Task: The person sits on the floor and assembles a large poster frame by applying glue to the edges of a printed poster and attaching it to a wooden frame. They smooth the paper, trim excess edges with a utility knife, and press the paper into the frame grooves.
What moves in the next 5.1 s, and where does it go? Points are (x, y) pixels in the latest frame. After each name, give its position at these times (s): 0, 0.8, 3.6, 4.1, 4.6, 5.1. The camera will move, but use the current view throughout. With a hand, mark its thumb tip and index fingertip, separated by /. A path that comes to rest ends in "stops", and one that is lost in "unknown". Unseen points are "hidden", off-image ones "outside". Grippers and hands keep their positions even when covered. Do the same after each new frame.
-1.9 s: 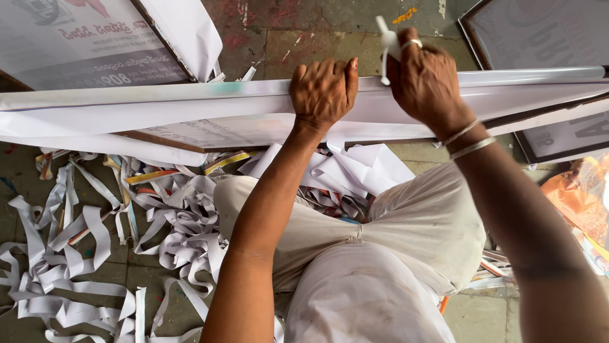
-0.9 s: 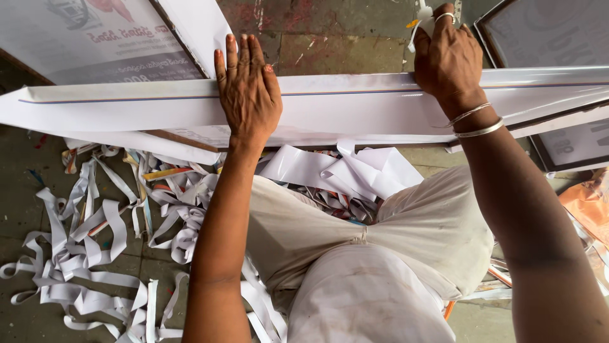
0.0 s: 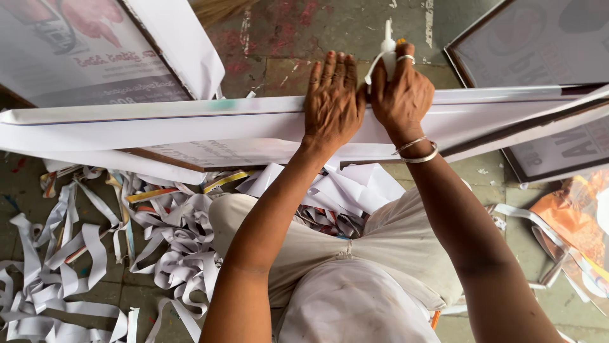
large wooden frame covered with a white poster: (290, 129) (332, 138) (372, 133) (384, 128) (384, 128) (379, 129)
small white glue bottle: (388, 53) hidden (272, 48) (220, 77) (226, 82) (228, 86)
left hand: (364, 90)/(347, 57) (156, 160)/(138, 111) (222, 122)/(217, 128) (203, 126)/(198, 140) (187, 99)/(179, 102) (196, 89)/(193, 88)
right hand: (379, 62)/(399, 45) (516, 61)/(515, 65) (275, 69)/(280, 55) (224, 88)/(230, 70) (230, 96)/(240, 88) (233, 98)/(241, 86)

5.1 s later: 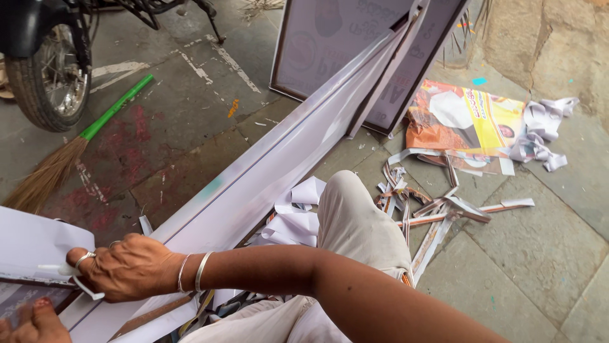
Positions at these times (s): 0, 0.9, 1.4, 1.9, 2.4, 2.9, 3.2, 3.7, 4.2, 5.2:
large wooden frame covered with a white poster: (257, 186) (255, 183) (257, 185) (254, 184) (234, 195) (181, 274) (215, 241) (211, 250) (204, 245) (243, 196)
small white glue bottle: (71, 271) (68, 260) (73, 276) (69, 275) (96, 247) (78, 244) outside outside (9, 330) (287, 112)
left hand: (44, 294)/(41, 295) (65, 288)/(46, 280) unknown
right hand: (86, 277)/(89, 258) (81, 274)/(87, 250) (83, 287)/(86, 261) (82, 279)/(78, 257) (124, 243)/(106, 231) (76, 258)/(88, 241) outside outside outside (283, 115)/(285, 103)

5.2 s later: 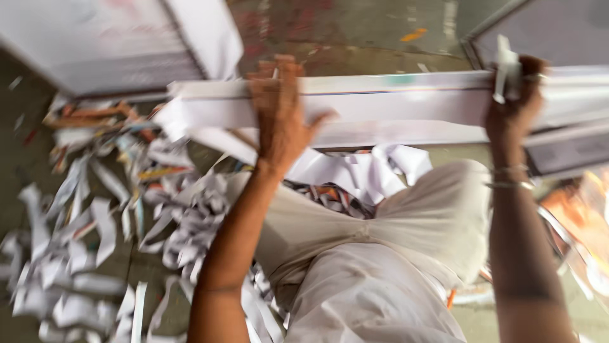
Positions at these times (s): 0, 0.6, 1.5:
large wooden frame covered with a white poster: (400, 110) (340, 115) (318, 115)
small white glue bottle: (508, 69) (518, 57) (544, 100)
left hand: (324, 112)/(288, 66) (166, 94)/(157, 61) (409, 62)/(406, 56)
right hand: (501, 68)/(518, 57) (499, 65)/(521, 60) (529, 95)/(544, 91)

